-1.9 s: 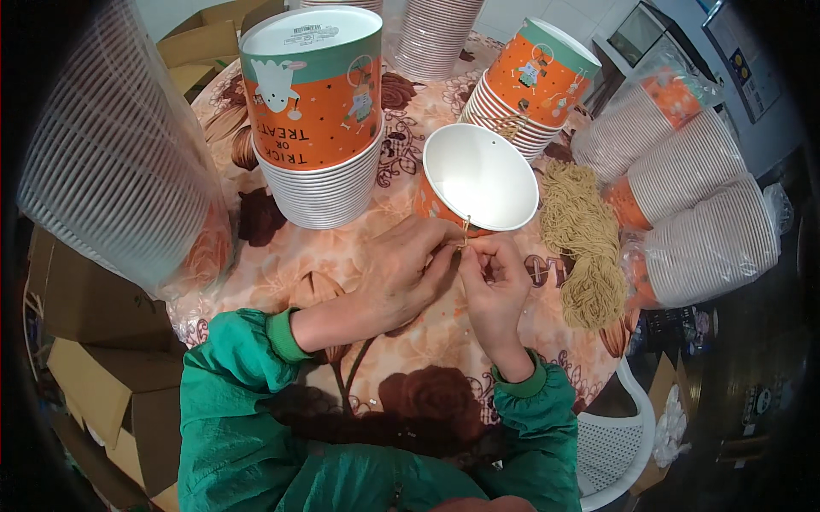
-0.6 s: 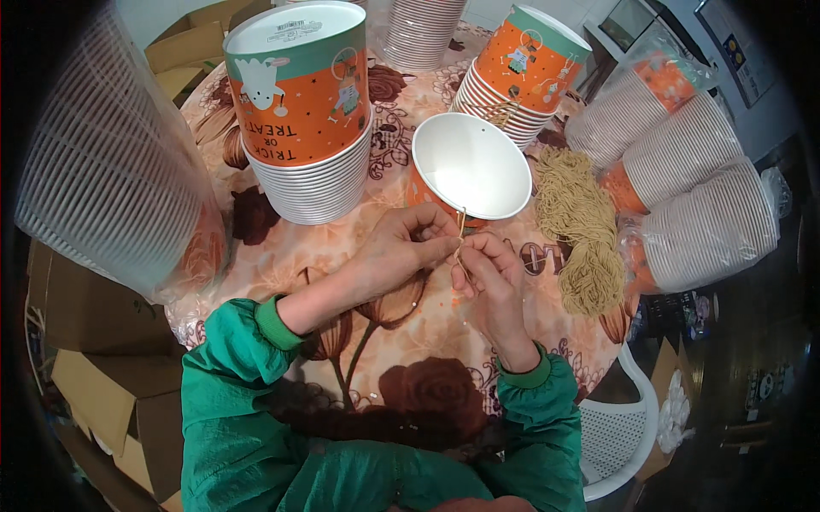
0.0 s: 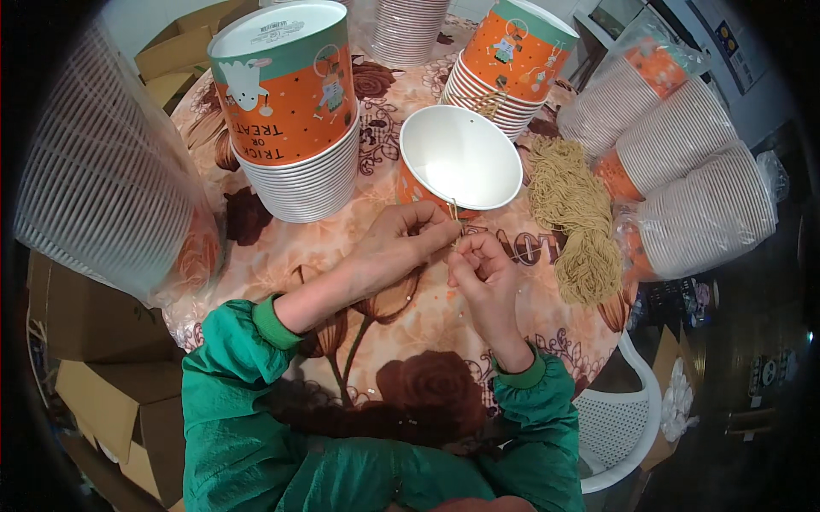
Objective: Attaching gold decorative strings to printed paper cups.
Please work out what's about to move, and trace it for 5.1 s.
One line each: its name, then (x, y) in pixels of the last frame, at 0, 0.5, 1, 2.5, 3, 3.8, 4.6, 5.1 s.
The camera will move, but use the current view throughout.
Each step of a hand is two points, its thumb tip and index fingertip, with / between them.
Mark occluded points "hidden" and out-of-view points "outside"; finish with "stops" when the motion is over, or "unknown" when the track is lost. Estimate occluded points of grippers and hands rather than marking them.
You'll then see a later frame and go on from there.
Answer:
gold string: (455, 225) (449, 222) (449, 225) (450, 223) (446, 227) (442, 227) (441, 229) (442, 236)
left hand: (455, 231)/(452, 238) (445, 216)/(443, 222) (441, 213)/(442, 219) (444, 219)/(444, 224) (440, 227)/(443, 230) (435, 216)/(438, 221) (434, 209)/(432, 219) (434, 254)/(440, 253)
right hand: (452, 253)/(458, 254) (449, 246)/(453, 244) (447, 250)/(450, 249) (455, 245)/(447, 245) (453, 250)/(447, 246) (450, 249)/(442, 251) (435, 261)/(427, 260) (430, 271)/(416, 274)

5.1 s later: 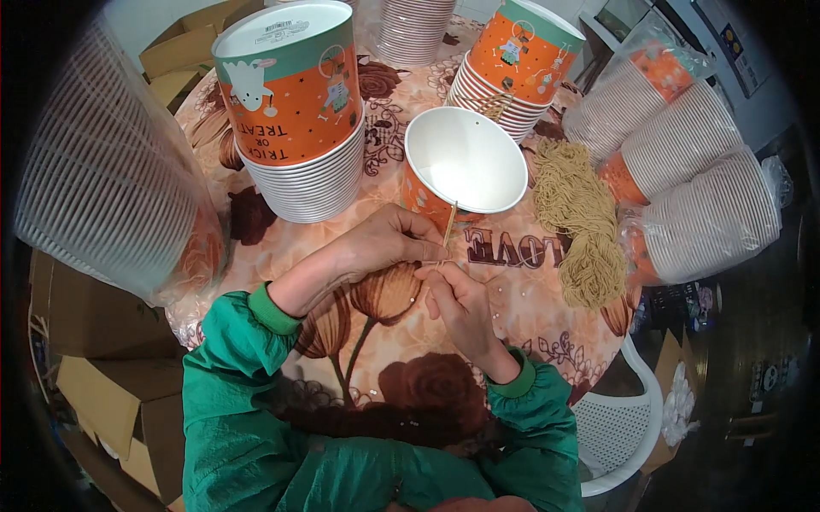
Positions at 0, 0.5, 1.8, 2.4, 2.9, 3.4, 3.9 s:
orange printed paper cup: (463, 165) (463, 166) (459, 167) (470, 210) (459, 204) (474, 193) (470, 187)
gold string: (447, 238) (435, 253) (439, 262) (480, 194) (461, 207) (488, 194) (488, 187)
left hand: (439, 256)/(445, 255) (449, 235)/(451, 235) (470, 278)/(500, 242) (442, 194)/(411, 200) (475, 286)/(470, 272) (436, 247)/(440, 232) (431, 247)/(444, 227)
right hand: (435, 273)/(421, 276) (423, 297)/(420, 290) (434, 320)/(423, 314) (533, 237)/(525, 226) (522, 240)/(517, 235) (535, 233)/(525, 227) (531, 231)/(519, 222)

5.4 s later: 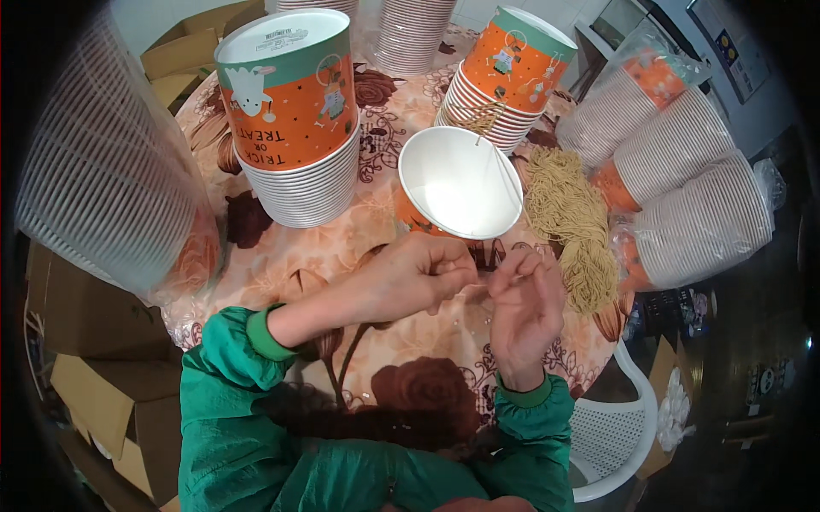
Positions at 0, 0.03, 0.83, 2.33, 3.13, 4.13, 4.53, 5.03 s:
gold string: (506, 192) (506, 192) (475, 212) (479, 213) (479, 206) (468, 205) (468, 207) (476, 214)
left hand: (473, 280)/(464, 289) (470, 278)/(460, 287) (431, 287)/(432, 281) (432, 267)/(422, 267) (418, 234)/(434, 215) (433, 248)/(442, 229) (444, 221)/(453, 208) (436, 236)/(438, 239)
right hand: (548, 264)/(530, 268) (546, 264)/(527, 268) (451, 289)/(457, 259) (448, 284)/(451, 277) (457, 269)/(458, 273) (459, 263)/(456, 268) (459, 255)/(454, 260) (460, 251)/(454, 257)

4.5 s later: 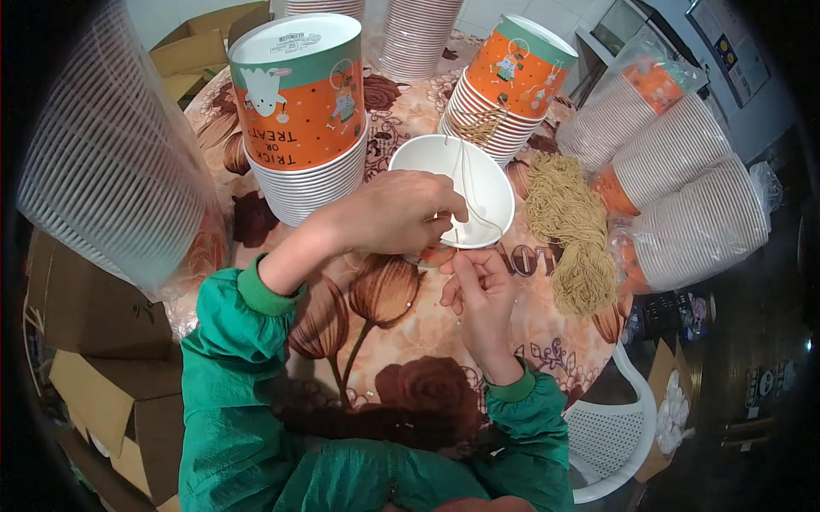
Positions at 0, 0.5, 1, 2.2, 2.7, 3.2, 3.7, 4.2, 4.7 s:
orange printed paper cup: (455, 195) (450, 199) (443, 188) (443, 151) (441, 150) (438, 146) (437, 144) stops
gold string: (471, 209) (479, 215) (474, 195) (470, 185) (471, 185) (473, 174) (470, 166) (472, 160) (468, 153)
left hand: (448, 222)/(457, 210) (440, 236)/(442, 240) (436, 238)/(432, 219) (411, 219)/(415, 226) (419, 220)/(424, 225) (438, 199)/(436, 207) (430, 197)/(432, 201) (430, 196)/(429, 193) (426, 193)/(424, 189)
right hand: (463, 256)/(458, 261) (464, 252)/(457, 258) (453, 261)/(453, 257) (427, 225)/(427, 222) (433, 221)/(433, 221) (445, 222)/(451, 216) (444, 226)/(449, 218) (445, 202)/(443, 195) (437, 191)/(434, 191)

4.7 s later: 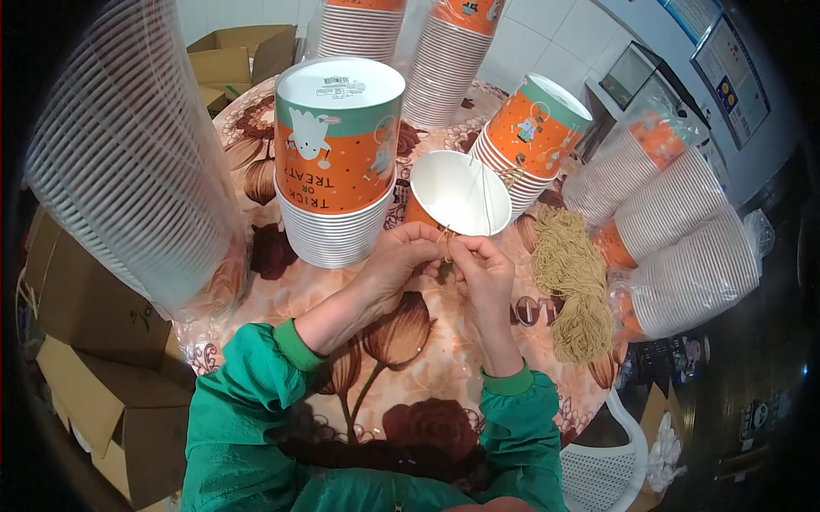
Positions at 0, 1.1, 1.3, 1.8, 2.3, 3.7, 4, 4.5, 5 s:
gold string: (487, 211) (477, 202) (478, 200) (478, 200) (469, 206) (478, 207) (477, 209) stops
left hand: (445, 246)/(443, 242) (435, 246)/(428, 239) (440, 246)/(437, 234) (436, 243)/(433, 234) (434, 236)/(430, 224) (440, 240)/(442, 231) (441, 244)/(444, 238) (441, 244)/(439, 242) (450, 248)/(441, 246)

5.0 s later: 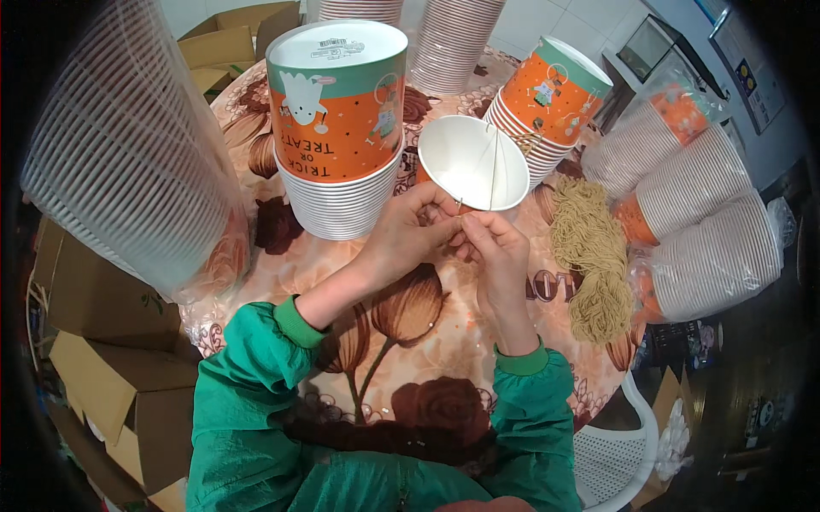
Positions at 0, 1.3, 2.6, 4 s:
left hand: (463, 217)/(454, 215) (459, 225)/(458, 229) stops
right hand: (472, 217)/(461, 219) (473, 231)/(471, 225) (471, 235)/(470, 226) (468, 243)/(472, 237)

